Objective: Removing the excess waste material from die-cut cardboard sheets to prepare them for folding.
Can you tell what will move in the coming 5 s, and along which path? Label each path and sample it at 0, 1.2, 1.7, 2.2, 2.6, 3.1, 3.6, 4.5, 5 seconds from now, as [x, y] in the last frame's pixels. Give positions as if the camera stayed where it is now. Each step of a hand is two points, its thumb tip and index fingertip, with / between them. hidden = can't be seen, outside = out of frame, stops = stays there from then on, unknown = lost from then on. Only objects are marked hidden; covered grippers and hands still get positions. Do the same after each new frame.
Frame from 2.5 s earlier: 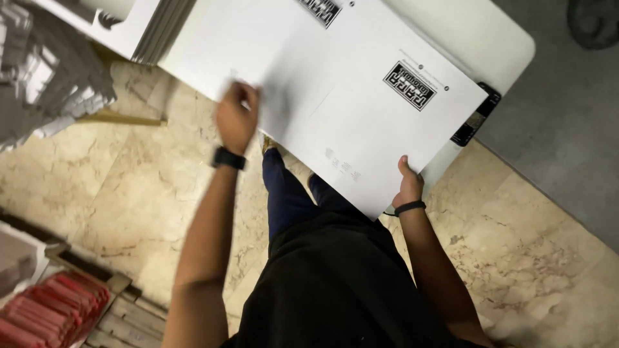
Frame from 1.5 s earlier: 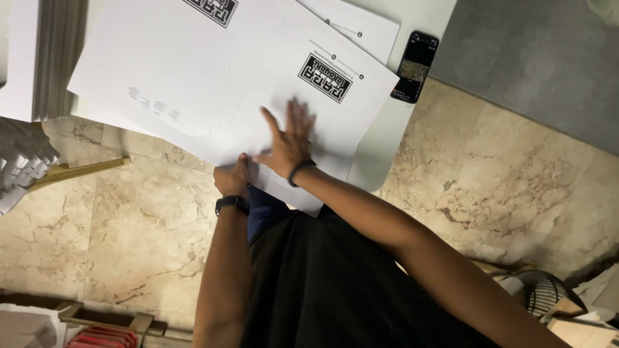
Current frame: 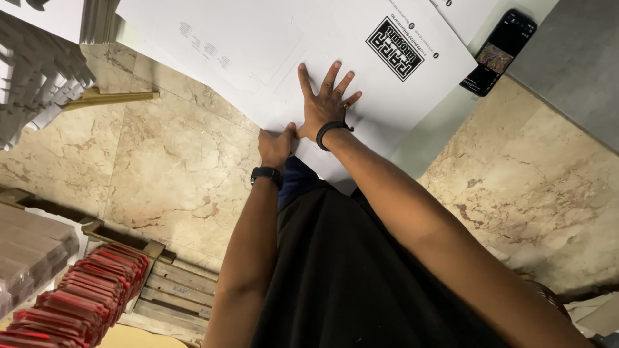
white die-cut cardboard sheets with black logos: [295, 48] [292, 46] [299, 42] [304, 45] [305, 27] [329, 32] [333, 33] [330, 31] [316, 19]
left hand: [293, 125]/[279, 124] [295, 123]/[291, 137] [298, 120]/[297, 122] [293, 147]/[287, 162] [349, 170]/[402, 140] [337, 165]/[398, 138] [342, 167]/[400, 140] [358, 142]/[398, 132] [377, 131]/[423, 78]
right hand: [295, 129]/[304, 65] [305, 128]/[304, 64] [320, 125]/[304, 62] [381, 149]/[387, 145] [353, 181]/[338, 169] [354, 180]/[340, 172] [356, 181]/[341, 175] [362, 162]/[352, 170] [351, 146]/[359, 137]

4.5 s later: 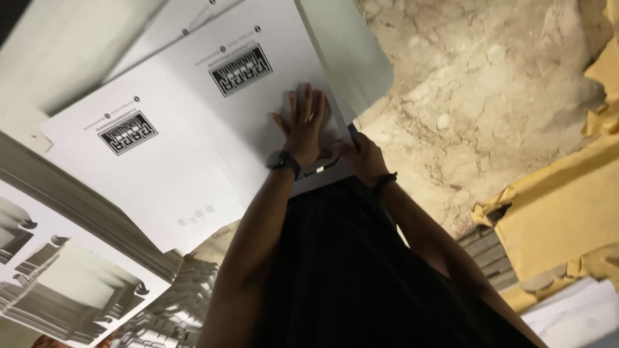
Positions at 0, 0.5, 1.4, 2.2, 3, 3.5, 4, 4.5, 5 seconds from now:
left hand: [318, 128]/[321, 90] [316, 105]/[277, 46] [303, 68]/[252, 29] [299, 48]/[222, 18] [286, 29]/[224, 21] [286, 32]/[227, 24] [276, 30]/[231, 26] [287, 29]/[228, 21] [315, 76]/[241, 44]
right hand: [335, 138]/[344, 144] [319, 135]/[315, 123] [304, 33]/[308, 26] [303, 31]/[309, 26] [287, 3]/outside [277, 22]/[289, 14] [261, 32]/[290, 32] [305, 51]/[318, 39] [323, 71]/[327, 62]

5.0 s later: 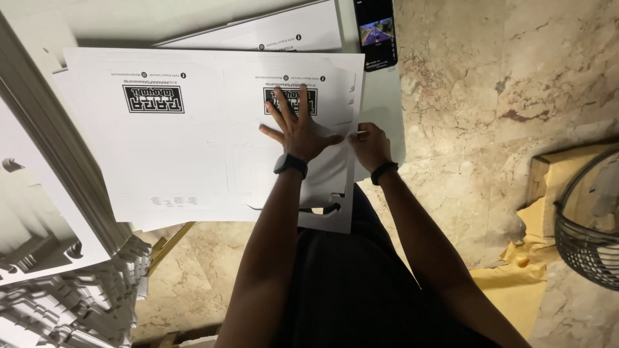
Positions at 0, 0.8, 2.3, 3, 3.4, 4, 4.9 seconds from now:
right hand: [351, 135]/[357, 129] [353, 137]/[358, 135] [349, 140]/[355, 136] [379, 78]/[384, 63] [371, 26]/[376, 2] [391, 43]/[393, 20] [387, 108]/[390, 101]

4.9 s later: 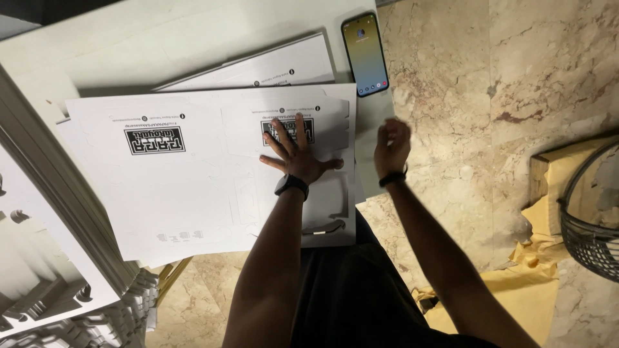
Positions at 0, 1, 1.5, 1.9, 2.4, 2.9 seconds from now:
right hand: [382, 128]/[384, 121] [342, 168]/[355, 153] [345, 162]/[354, 158] stops

